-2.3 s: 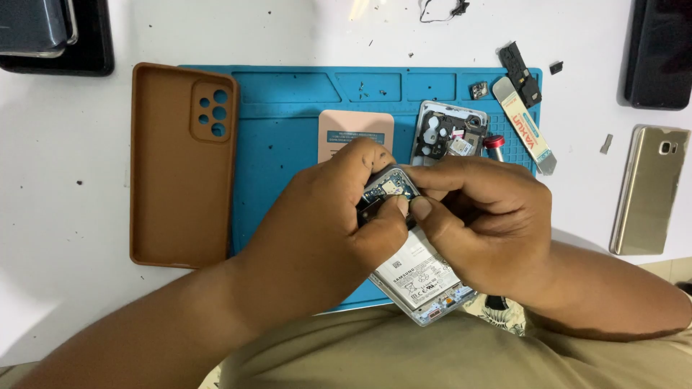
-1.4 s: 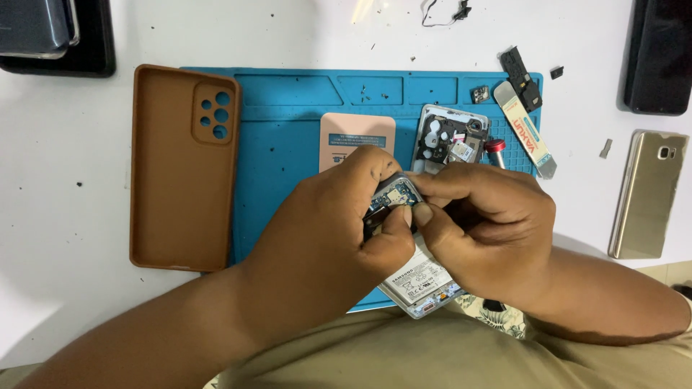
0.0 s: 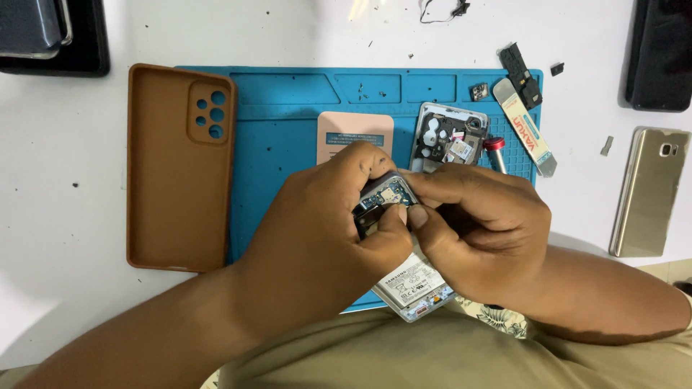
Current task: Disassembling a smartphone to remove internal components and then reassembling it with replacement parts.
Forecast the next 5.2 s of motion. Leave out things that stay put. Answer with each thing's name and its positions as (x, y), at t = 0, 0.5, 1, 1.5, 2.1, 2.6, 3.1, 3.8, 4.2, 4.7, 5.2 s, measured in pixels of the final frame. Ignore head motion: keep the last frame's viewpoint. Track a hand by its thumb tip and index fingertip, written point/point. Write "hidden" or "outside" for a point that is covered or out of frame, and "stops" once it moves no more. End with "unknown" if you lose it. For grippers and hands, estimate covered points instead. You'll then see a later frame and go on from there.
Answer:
left hand: (391, 214)/(379, 206) (402, 220)/(389, 212) (400, 217)/(383, 209) (399, 217)/(392, 204) (399, 217)/(391, 209) (399, 215)/(386, 215) (400, 215)/(391, 210) (402, 215)/(388, 208) (402, 217)/(393, 204) (400, 216)/(388, 215) (399, 214)/(393, 205)
right hand: (415, 202)/(405, 175) (421, 205)/(413, 183) stops

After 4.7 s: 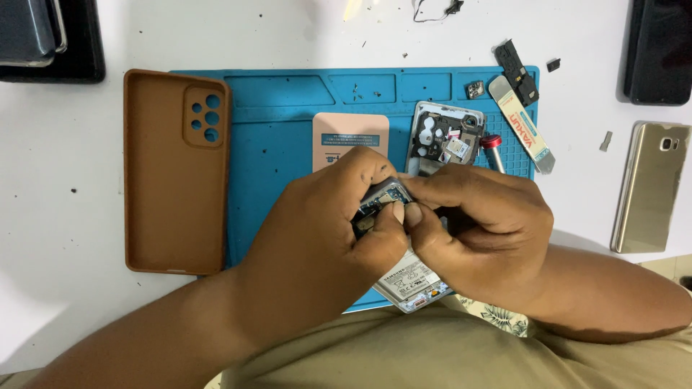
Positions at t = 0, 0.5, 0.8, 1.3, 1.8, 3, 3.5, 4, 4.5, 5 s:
opened smartphone with exposed battery: (397, 247) (398, 247) (398, 246) (393, 247) (395, 188) (313, 171) (313, 205) (314, 207) (329, 206) (328, 195)
left hand: (395, 215)/(383, 215) (394, 214)/(388, 204) (391, 214)/(392, 204) (386, 202)/(382, 204) (366, 154)/(385, 122) (282, 121)/(258, 40) (283, 159)/(279, 121) (312, 184)/(290, 134) (322, 184)/(264, 145) (302, 288)/(360, 214)
right hand: (404, 204)/(404, 185) (409, 201)/(407, 184) (408, 202)/(406, 185) (408, 195)/(398, 171) (441, 153)/(437, 111) (485, 133)/(505, 66) (373, 206)/(374, 154) (367, 185)/(363, 155) (579, 143)/(600, 131) (480, 203)/(492, 174)

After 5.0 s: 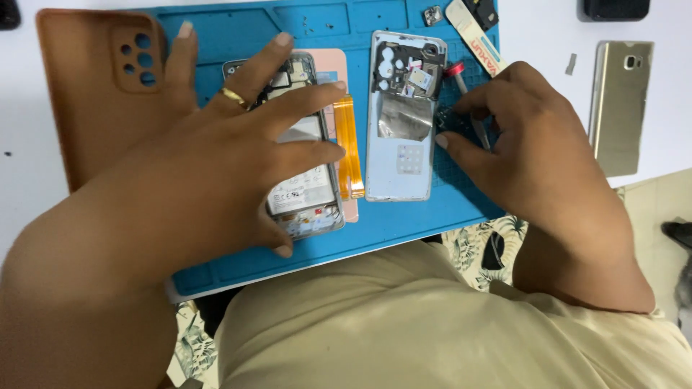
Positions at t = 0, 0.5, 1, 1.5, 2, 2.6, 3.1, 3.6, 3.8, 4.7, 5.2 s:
opened smartphone with exposed battery: (290, 146) (276, 154) (260, 150) (312, 79) (302, 96) (328, 145) (335, 151) (335, 152) stops
small blue-green charging circuit board: (449, 119) (448, 117) (494, 91) (528, 45) outside (363, 25) (343, 38) (333, 40) (327, 45) (319, 56) (318, 60)
left hand: (276, 249)/(326, 162) (238, 175)/(318, 151) (265, 172)/(314, 178) (387, 72)/(333, 54) (322, 69)/(319, 45) (345, 125)/(342, 53) (353, 123)/(369, 95) (353, 122)/(365, 99) (354, 130)/(366, 106) (350, 132)/(357, 116) (352, 135)/(357, 117)
right hand: (451, 142)/(461, 109) (452, 142)/(463, 111) (483, 112)/(503, 85) (528, 53)/(553, 32) (430, 7)/outside (394, 67)/(401, 27) (384, 67)/(383, 33) (387, 74)/(374, 35) (379, 74)/(365, 38) (371, 82)/(356, 50) (371, 78)/(352, 52)

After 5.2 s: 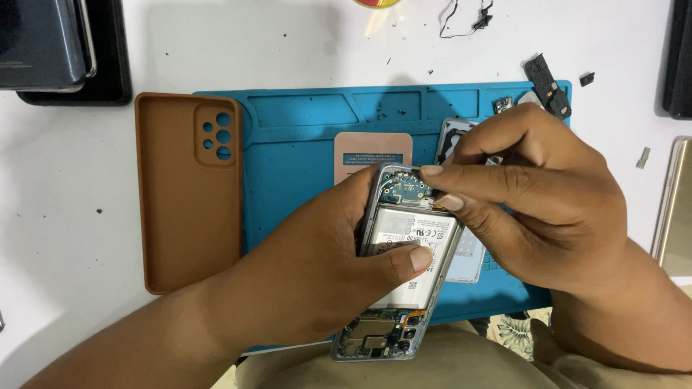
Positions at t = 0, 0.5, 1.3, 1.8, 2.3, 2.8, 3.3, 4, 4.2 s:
opened smartphone with exposed battery: (400, 260) (399, 260) (397, 260) (407, 264) (407, 261) (410, 254) (417, 255) (409, 253) (405, 255)
left hand: (425, 249)/(425, 217) (423, 246)/(429, 205) (424, 239)/(432, 206) (417, 215)/(435, 202) (407, 199)/(402, 219) (409, 201)/(424, 207) (418, 209)/(436, 201) (412, 202)/(428, 213) (409, 202)/(422, 215)
right hand: (450, 194)/(434, 170) (451, 199)/(444, 181) (453, 199)/(436, 183) (450, 197)/(443, 180) (440, 193)/(435, 172) (441, 198)/(446, 174) (453, 202)/(436, 179) (463, 200)/(450, 184) (470, 195)/(455, 182)

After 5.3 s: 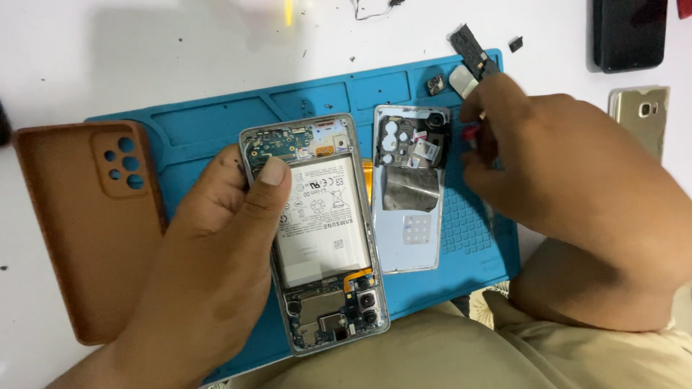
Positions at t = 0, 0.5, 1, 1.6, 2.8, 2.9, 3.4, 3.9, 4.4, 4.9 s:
opened smartphone with exposed battery: (315, 232) (310, 232) (302, 229) (301, 229) (333, 226) (334, 227) (331, 226) (330, 222) (330, 223) (305, 229)
small blue-green charging circuit board: (280, 144) (273, 141) (262, 138) (264, 137) (296, 139) (296, 139) (293, 141) (300, 142) (299, 142) (277, 158)
silver screwdriver with red cap: (481, 168) (475, 105) (424, 109) (416, 115) (428, 178) (427, 179) (407, 185) (404, 191) (409, 184) (424, 181)
left hand: (278, 163)/(312, 146) (263, 164)/(313, 152) (252, 158)/(305, 146) (253, 159)/(309, 147) (244, 158)/(275, 141) (242, 158)/(269, 140) (244, 158)/(263, 145) (248, 159)/(266, 142) (261, 160)/(309, 156) (265, 166)/(325, 156)
right hand: (486, 158)/(481, 112) (538, 63)/(509, 25) (479, 99)/(477, 91) (468, 98)/(467, 88) (446, 190)/(496, 183) (441, 195)/(491, 190) (426, 213)/(458, 210) (420, 216)/(453, 218) (426, 199)/(460, 205) (444, 185)/(448, 192)

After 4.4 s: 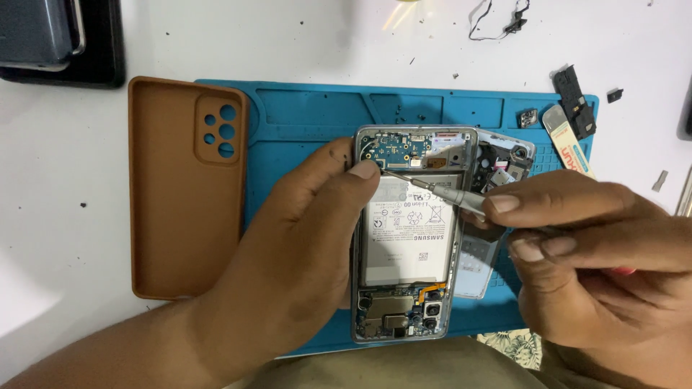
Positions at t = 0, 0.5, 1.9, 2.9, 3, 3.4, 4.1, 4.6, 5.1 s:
opened smartphone with exposed battery: (410, 236) (410, 241) (409, 274) (410, 275) (413, 275) (415, 283) (442, 281) (451, 273) (460, 286)
small blue-green charging circuit board: (398, 149) (398, 166) (425, 214) (430, 224) (430, 225) (432, 233) (447, 223) (449, 228) (454, 227)
silver screwdriver with red cap: (508, 217) (531, 219) (539, 229) (539, 241) (543, 240) (535, 225) (562, 218) (579, 228) (587, 232)
left hand: (363, 160)/(397, 164) (399, 173)/(436, 172) (424, 228)/(416, 241) (427, 244)/(399, 252) (428, 243)/(397, 255) (436, 252)/(400, 264) (451, 259)/(449, 241) (444, 244)/(437, 258) (453, 250)/(470, 227)
right hand: (524, 237)/(565, 252) (556, 229)/(556, 236) (465, 229)/(474, 208) (467, 231)/(473, 221) (469, 239)/(474, 215) (459, 230)/(471, 218) (475, 217)/(484, 193) (483, 224)/(497, 195) (494, 222)/(506, 196)

